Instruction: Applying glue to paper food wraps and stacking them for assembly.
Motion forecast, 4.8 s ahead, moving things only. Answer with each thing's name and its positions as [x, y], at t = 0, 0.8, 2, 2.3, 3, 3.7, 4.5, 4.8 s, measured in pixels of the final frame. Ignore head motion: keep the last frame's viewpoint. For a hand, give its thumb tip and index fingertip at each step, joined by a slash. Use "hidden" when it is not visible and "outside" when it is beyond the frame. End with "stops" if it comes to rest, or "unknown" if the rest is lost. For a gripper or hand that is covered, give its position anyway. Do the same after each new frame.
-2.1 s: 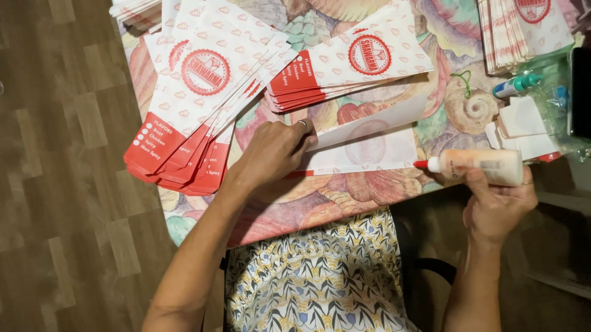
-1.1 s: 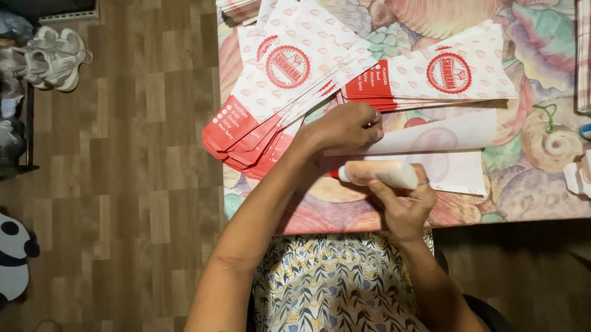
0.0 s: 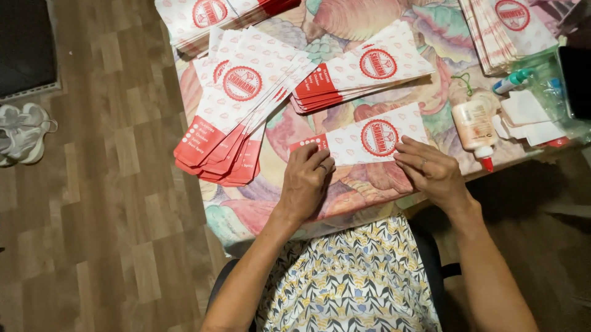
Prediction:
red and white shawarma paper wrap: [363, 142] [361, 141] [361, 130] [362, 128] [365, 128] [362, 139] [370, 142] [349, 123]
left hand: [335, 162]/[331, 165] [332, 166]/[329, 165] [319, 161]/[319, 157] [319, 156]/[320, 154] [343, 171]/[340, 151] [334, 163]/[332, 136] [340, 160]/[321, 139] [316, 134]/[313, 133]
right hand: [396, 161]/[392, 157] [400, 159]/[395, 159] [400, 152]/[397, 152] [399, 149]/[398, 149] [357, 151]/[359, 122] [380, 142]/[408, 105] [401, 130]/[402, 118] [392, 91]/[390, 63]

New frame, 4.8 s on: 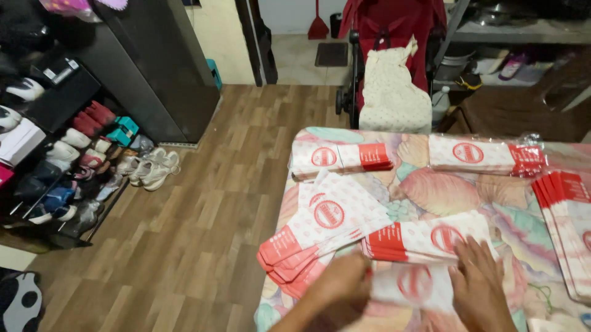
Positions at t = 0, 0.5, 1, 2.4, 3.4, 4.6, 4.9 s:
white glue bottle with red tip: outside outside outside outside [395, 299] [531, 322] [531, 322]
red and white shawarma paper wrap: [406, 284] [325, 196] [325, 208] stops
red and white shawarma paper wrap: [431, 239] [429, 248] [411, 285] [418, 289] [422, 289] [414, 288] [414, 288]
left hand: [373, 279]/[371, 275] [306, 224]/[309, 212] [404, 300]/[402, 285] [414, 273]/[398, 274] [415, 271]/[409, 268] [371, 305]/[372, 296] [372, 300]/[376, 293]
right hand: [455, 268]/[457, 243] [453, 276]/[448, 260] outside outside [391, 302]/[406, 297] [462, 321]/[458, 316] [461, 320]/[458, 315]

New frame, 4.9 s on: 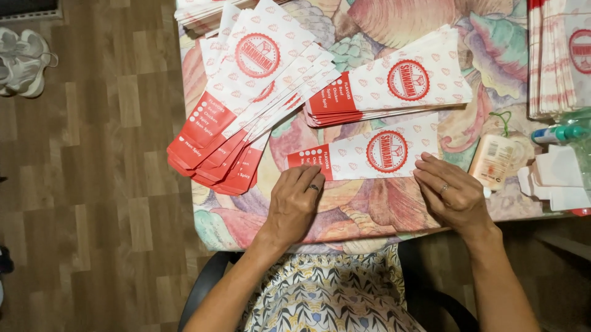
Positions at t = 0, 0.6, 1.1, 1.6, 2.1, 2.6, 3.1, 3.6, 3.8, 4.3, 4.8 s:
white glue bottle with red tip: [494, 163] [494, 163] [494, 163] [494, 163] [494, 163] [494, 163] [489, 164] [535, 186] [465, 193] [483, 186] [504, 190]
red and white shawarma paper wrap: [368, 154] [366, 153] [371, 156] [368, 152] [368, 183] [260, 115] [240, 102] stops
red and white shawarma paper wrap: [390, 85] [390, 85] [390, 85] [390, 85] [390, 85] [393, 95] [381, 155] [383, 159] stops
left hand: [322, 180]/[325, 173] [329, 189]/[336, 180] [348, 166]/[342, 147] [309, 185]/[318, 150] [367, 237]/[355, 184] [231, 137]/[228, 130] [329, 163]/[321, 164] [341, 171]/[332, 175] [339, 156]/[331, 162] [337, 153]/[333, 155] [337, 152]/[333, 156]
right hand: [418, 177]/[416, 173] [366, 167]/[380, 130] [377, 180]/[400, 126] [366, 185]/[390, 138] [424, 151]/[455, 121] [408, 118]/[396, 103] [475, 178]/[497, 180] [514, 201]/[537, 182] [473, 199]/[507, 182] [487, 188]/[523, 181] [512, 190]/[549, 188]

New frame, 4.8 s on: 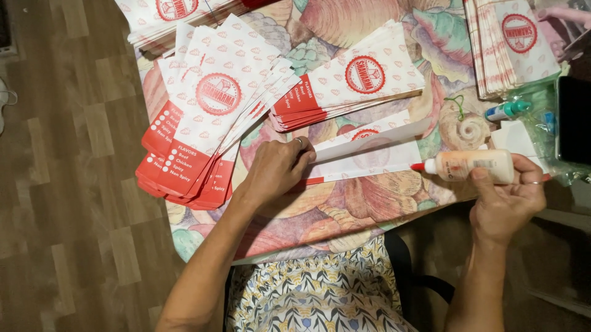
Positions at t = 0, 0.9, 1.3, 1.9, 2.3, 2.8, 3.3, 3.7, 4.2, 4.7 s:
white glue bottle with red tip: [469, 166] [330, 172] [462, 151] stops
red and white shawarma paper wrap: [356, 154] [351, 153] [350, 154] [353, 152] [354, 152] [350, 153] [353, 151] [353, 152] [341, 150] [196, 91]
red and white shawarma paper wrap: [348, 81] [348, 81] [348, 81] [348, 81] [348, 81] [348, 81] [348, 81] [348, 81] [348, 81] [358, 119]
left hand: [310, 152]/[307, 156] [310, 144]/[309, 144] [320, 177]/[314, 177] [306, 185]/[306, 177] [304, 182]/[305, 180] [308, 187]/[311, 187] [293, 186]/[272, 156] [325, 166]/[310, 138] [309, 174]/[299, 166] [173, 145]/[170, 118]
right hand: [477, 166]/[508, 159] [343, 174]/[369, 153] [469, 138]/[492, 122] [400, 173]/[393, 167] [399, 170]/[396, 164] [355, 169]/[373, 125] [362, 174]/[400, 117] [351, 217]/[378, 158] [383, 107]/[384, 85] [376, 143]/[365, 138]

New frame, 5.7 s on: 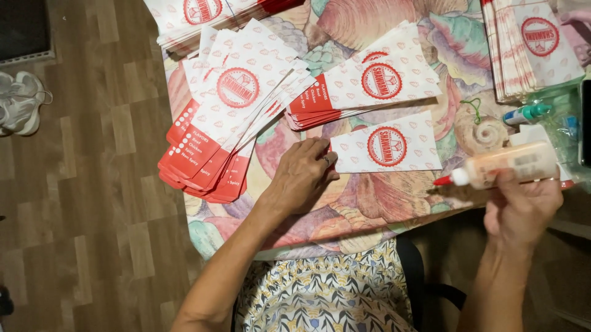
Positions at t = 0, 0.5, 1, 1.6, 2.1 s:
white glue bottle with red tip: [506, 166] [425, 165] [484, 165] [497, 166] [381, 165]
left hand: [339, 174]/[328, 162] [323, 157]/[323, 156] [326, 141]/[315, 148] [324, 137]/[313, 142] [322, 131]/[316, 136]
right hand: [494, 169]/[524, 153] [414, 172]/[447, 160] [478, 163]/[511, 163] [492, 164]/[527, 166] [376, 170]/[402, 162]

